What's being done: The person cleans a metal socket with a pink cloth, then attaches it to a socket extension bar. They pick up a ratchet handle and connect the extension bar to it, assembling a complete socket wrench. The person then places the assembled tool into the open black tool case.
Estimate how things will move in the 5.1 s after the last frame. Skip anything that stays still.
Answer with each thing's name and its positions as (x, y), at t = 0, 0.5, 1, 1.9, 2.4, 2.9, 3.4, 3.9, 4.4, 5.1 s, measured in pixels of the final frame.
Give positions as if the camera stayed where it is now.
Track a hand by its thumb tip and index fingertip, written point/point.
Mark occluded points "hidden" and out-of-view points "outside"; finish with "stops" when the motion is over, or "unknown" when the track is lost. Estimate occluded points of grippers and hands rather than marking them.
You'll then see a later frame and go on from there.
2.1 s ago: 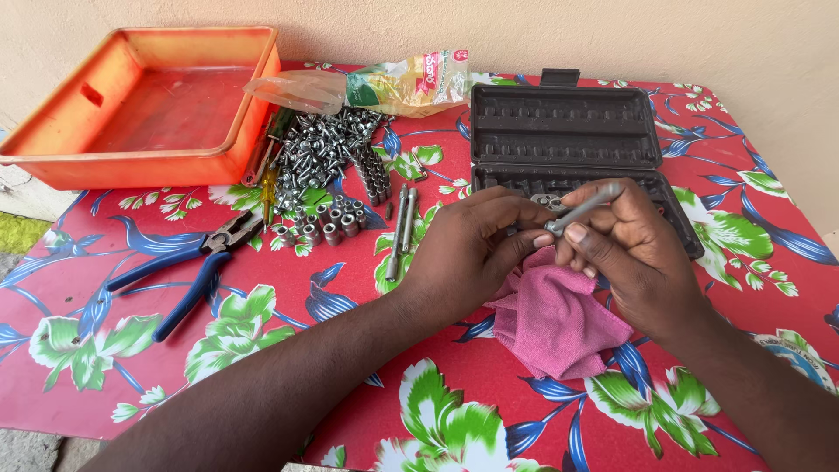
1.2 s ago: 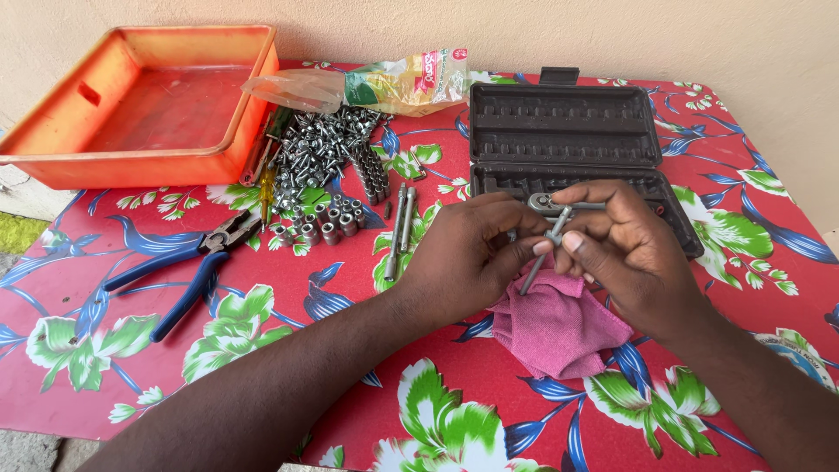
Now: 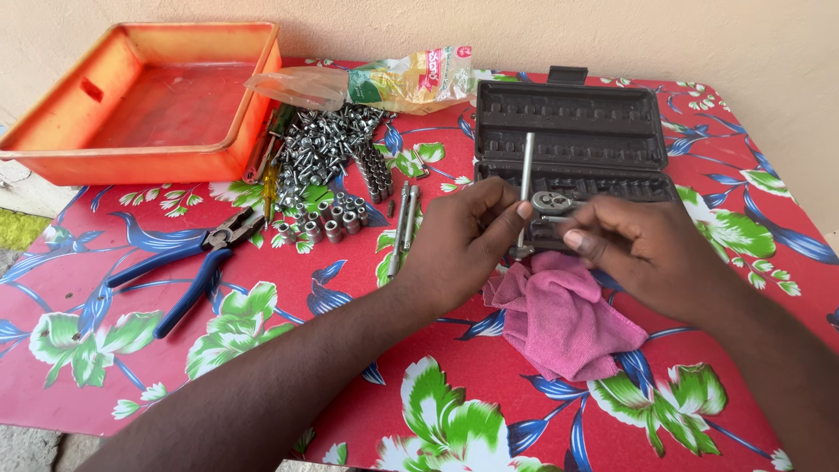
metal sliding T-bar handle: (526, 194) (520, 185) (549, 194) (599, 232) (596, 228) (561, 218) (537, 201) (528, 202) (557, 230) (536, 209)
pink cloth: (564, 317) (565, 315) (597, 280) (564, 292) (570, 290) (574, 286) (574, 282) (577, 272) (573, 300) (560, 302)
left hand: (528, 210)/(514, 226) (516, 199)/(513, 211) (532, 211)/(541, 212) (523, 252)/(549, 195) (518, 247)/(553, 208) (504, 219)/(521, 206) (474, 193)/(489, 188) (484, 192)/(500, 169) (517, 237)/(561, 206) (489, 189)/(508, 164)
right hand: (574, 240)/(569, 236) (570, 284)/(584, 283) (607, 198)/(585, 198) (566, 249)/(560, 218) (567, 241)/(559, 224) (578, 223)/(571, 213) (590, 222)/(591, 215) (596, 204)/(587, 191) (560, 241)/(543, 227) (563, 218)/(547, 240)

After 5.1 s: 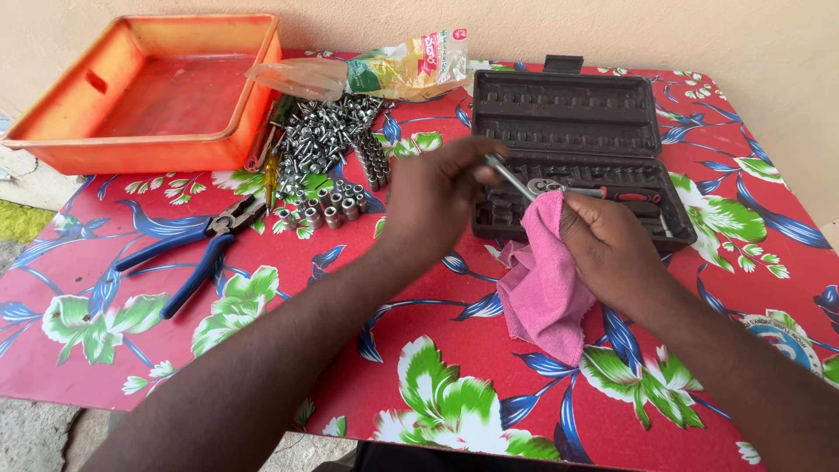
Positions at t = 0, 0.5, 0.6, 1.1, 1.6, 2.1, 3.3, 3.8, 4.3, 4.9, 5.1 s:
metal sliding T-bar handle: (527, 194) (510, 186) (512, 186) (503, 166) (519, 172) (553, 218) (550, 215) (546, 214) (540, 216) (544, 197) (550, 200)
pink cloth: (544, 279) (544, 284) (545, 286) (545, 290) (541, 293) (550, 287) (552, 279) (557, 266) (560, 263) (556, 271) (547, 281)
left hand: (481, 174)/(500, 150) (461, 154)/(473, 137) (463, 156)/(473, 138) (476, 149)/(500, 154) (510, 183)/(527, 188) (532, 224)/(535, 238) (523, 222)/(518, 219) (531, 216)/(520, 235) (526, 236)/(517, 224) (531, 219)/(521, 223) (534, 219)/(534, 232)
right hand: (553, 204)/(538, 226) (552, 213)/(546, 227) (549, 215)/(557, 233) (545, 226)/(545, 235) (542, 228)/(542, 242) (562, 218)/(544, 211) (576, 203)/(559, 204) (593, 193)/(572, 192) (598, 178)/(578, 197) (590, 187)/(581, 181) (563, 211)/(552, 207)

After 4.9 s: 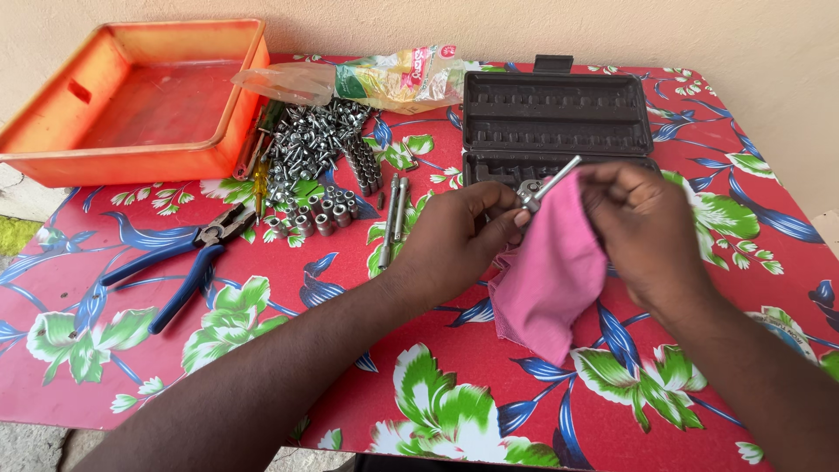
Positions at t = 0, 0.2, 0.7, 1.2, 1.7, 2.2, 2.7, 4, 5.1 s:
metal sliding T-bar handle: (536, 198) (542, 201) (542, 209) (541, 204) (545, 212) (537, 204) (533, 198) (523, 202) (520, 208)
pink cloth: (551, 271) (541, 282) (540, 288) (544, 285) (542, 289) (544, 286) (548, 288) (526, 307) (530, 299)
left hand: (523, 221)/(514, 225) (527, 221)/(528, 233) (519, 250)/(512, 237) (527, 233)/(507, 228) (529, 240)/(522, 236) (529, 216)/(513, 230) (525, 205)/(509, 222) (519, 205)/(507, 223) (517, 219)/(511, 214)
right hand: (582, 187)/(573, 181) (556, 212)/(544, 208) (545, 226)/(541, 216) (557, 217)/(545, 218) (553, 222)/(535, 204) (554, 220)/(540, 212) (537, 228)/(530, 216) (545, 237)/(537, 217) (533, 231)/(508, 228)

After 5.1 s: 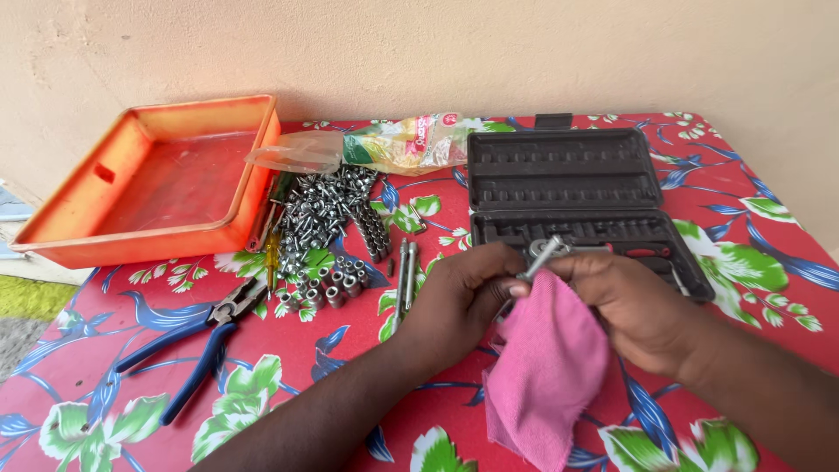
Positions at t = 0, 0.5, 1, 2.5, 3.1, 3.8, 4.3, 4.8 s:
metal sliding T-bar handle: (530, 273) (508, 303) (537, 290) (529, 270) (517, 300) (521, 299) (527, 295) (532, 290)
pink cloth: (545, 367) (523, 372) (558, 361) (527, 350) (530, 358) stops
left hand: (527, 286)/(521, 280) (520, 276)/(517, 311) (521, 298)/(536, 283) (500, 282)/(531, 257) (528, 288)/(528, 269) (526, 281)/(533, 257) (536, 298)/(530, 279) (535, 300)/(536, 274)
right hand: (544, 293)/(519, 291) (540, 309)/(538, 287) (558, 324)/(540, 318) (557, 284)/(543, 274) (558, 283)/(542, 272) (559, 287)/(545, 263) (565, 288)/(547, 275) (570, 296)/(550, 278)

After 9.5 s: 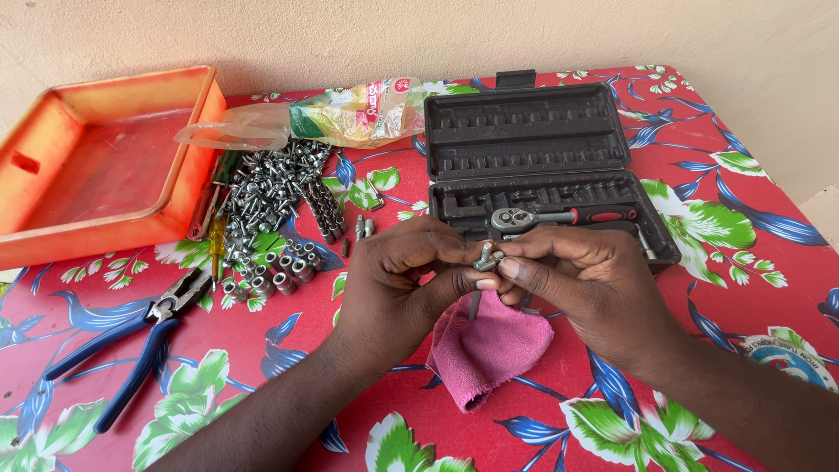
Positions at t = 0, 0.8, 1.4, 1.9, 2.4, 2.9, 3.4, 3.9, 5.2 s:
left hand: (486, 285)/(480, 260) (486, 283)/(480, 260) (490, 284)/(484, 259) (482, 265)/(487, 239) (483, 270)/(489, 243) (482, 268)/(493, 242) (485, 274)/(496, 244) (486, 272)/(496, 242) (486, 272)/(497, 250)
right hand: (520, 268)/(497, 262) (517, 265)/(495, 262) (514, 264)/(495, 260) (513, 267)/(498, 250) (502, 273)/(498, 254) stops

